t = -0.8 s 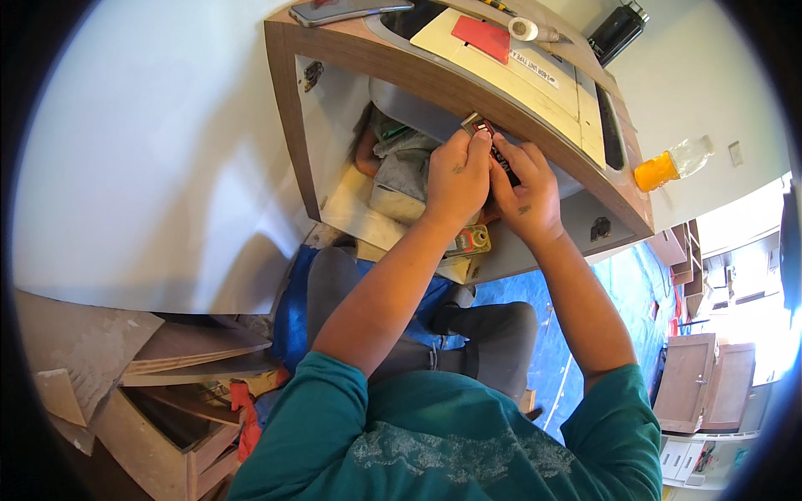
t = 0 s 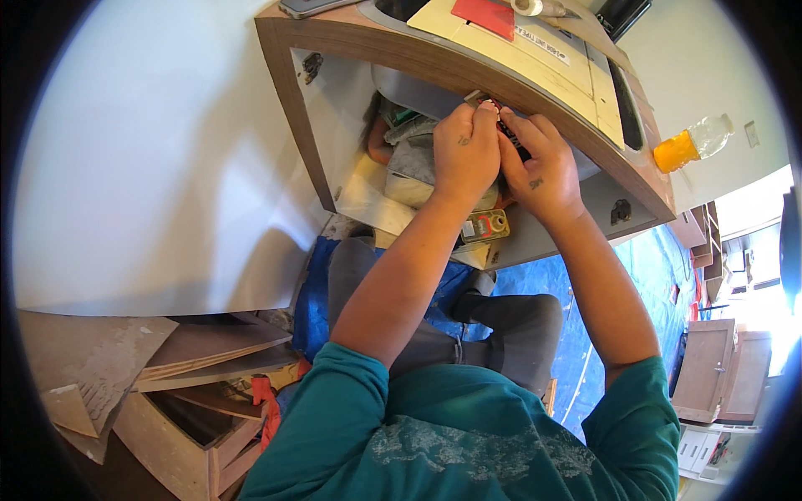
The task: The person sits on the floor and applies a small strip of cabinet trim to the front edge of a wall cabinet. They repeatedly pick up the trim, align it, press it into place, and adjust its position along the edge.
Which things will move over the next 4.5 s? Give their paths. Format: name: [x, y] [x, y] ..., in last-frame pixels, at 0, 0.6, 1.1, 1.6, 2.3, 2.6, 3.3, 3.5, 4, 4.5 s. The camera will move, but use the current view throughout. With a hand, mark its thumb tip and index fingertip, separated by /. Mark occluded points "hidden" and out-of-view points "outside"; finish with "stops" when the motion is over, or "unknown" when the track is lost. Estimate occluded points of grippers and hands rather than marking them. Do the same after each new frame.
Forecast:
small black and red trimming tool: [500, 121] [497, 114] [490, 108] [495, 108] [490, 106] [485, 105] [485, 108] [483, 106] [470, 95] [473, 104]
left hand: [488, 103]/[493, 129] [485, 100]/[487, 124] [478, 93]/[484, 115] [480, 92]/[480, 116] [476, 91]/[475, 110] [474, 90]/[477, 106] [466, 90]/[470, 111] [464, 86]/[467, 107] [457, 81]/[461, 99] [458, 86]/[458, 109]
right hand: [498, 139]/[504, 115] [497, 134]/[501, 114] [491, 125]/[498, 115] [495, 125]/[499, 104] [486, 119]/[493, 113] [481, 114]/[492, 116] [481, 123]/[484, 103] [480, 118]/[481, 101] [468, 107]/[478, 106] [472, 119]/[473, 100]

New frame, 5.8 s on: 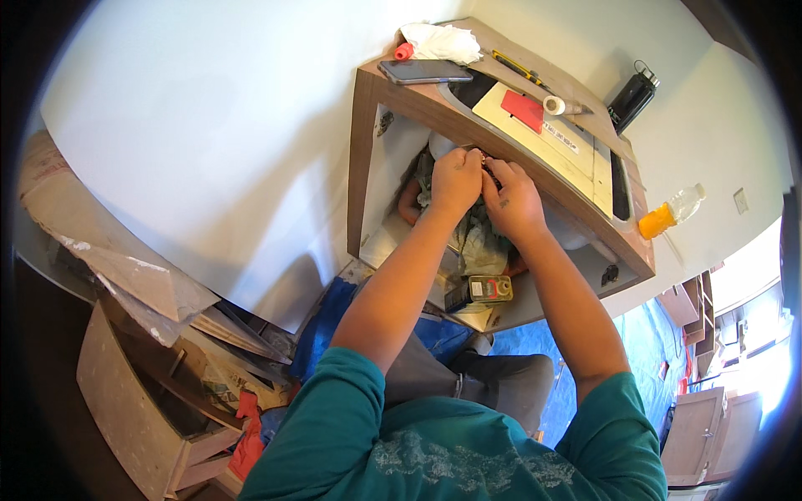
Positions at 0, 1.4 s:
small black and red trimming tool: [485, 164] [465, 153]
left hand: [474, 151]/[474, 169] [457, 138]/[457, 158]
right hand: [483, 175]/[486, 164] [464, 163]/[469, 151]

